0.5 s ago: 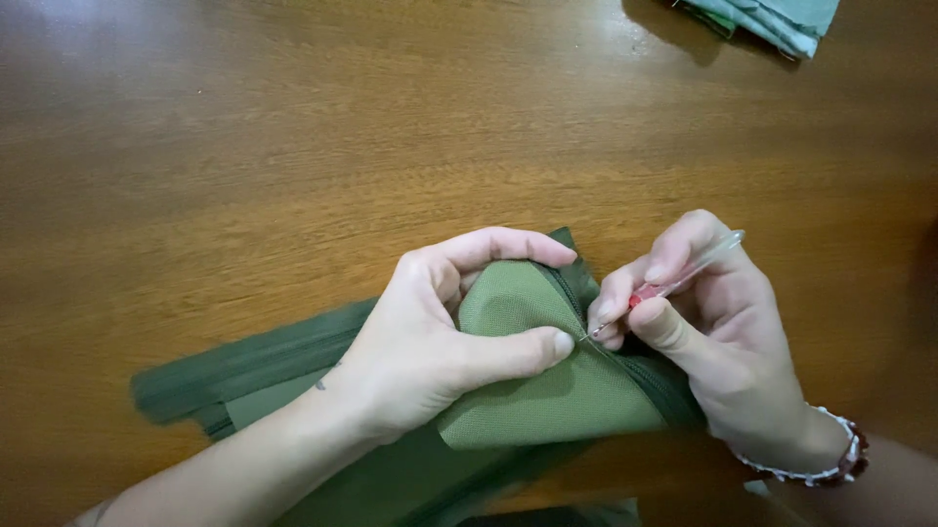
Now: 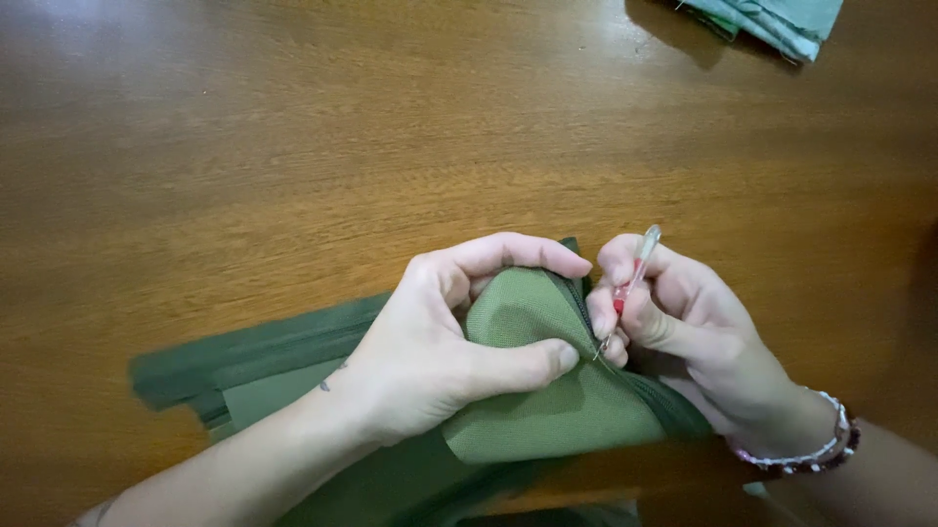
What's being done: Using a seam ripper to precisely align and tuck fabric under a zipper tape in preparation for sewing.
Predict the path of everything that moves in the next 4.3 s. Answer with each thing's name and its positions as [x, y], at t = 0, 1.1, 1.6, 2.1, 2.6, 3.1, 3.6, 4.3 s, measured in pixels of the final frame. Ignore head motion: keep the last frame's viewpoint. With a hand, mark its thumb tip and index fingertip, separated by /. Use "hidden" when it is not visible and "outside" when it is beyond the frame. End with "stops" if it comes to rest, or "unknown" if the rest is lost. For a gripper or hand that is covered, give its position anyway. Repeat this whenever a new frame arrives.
red and clear seam ripper: [627, 290] [695, 268] [703, 291] [704, 293] [667, 281] [675, 280] [699, 287] [717, 300]
right hand: [625, 301]/[618, 289] [682, 287]/[694, 271] [658, 313]/[693, 295] [657, 318]/[687, 298] [639, 308]/[652, 292] [662, 299]/[671, 282] [664, 311]/[691, 290] [669, 316]/[705, 302]

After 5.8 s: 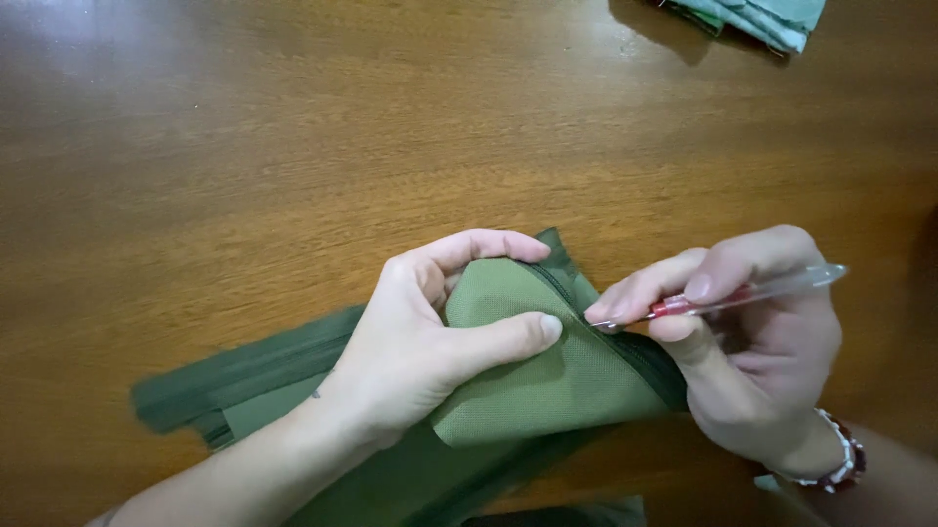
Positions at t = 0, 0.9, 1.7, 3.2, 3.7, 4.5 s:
red and clear seam ripper: [715, 299] [694, 297] [685, 288] [666, 257] [660, 281] [686, 276]
right hand: [664, 312]/[704, 291] [642, 316]/[674, 300] [641, 309]/[668, 293] [646, 276]/[665, 257] [635, 305]/[655, 282] [647, 301]/[680, 276]

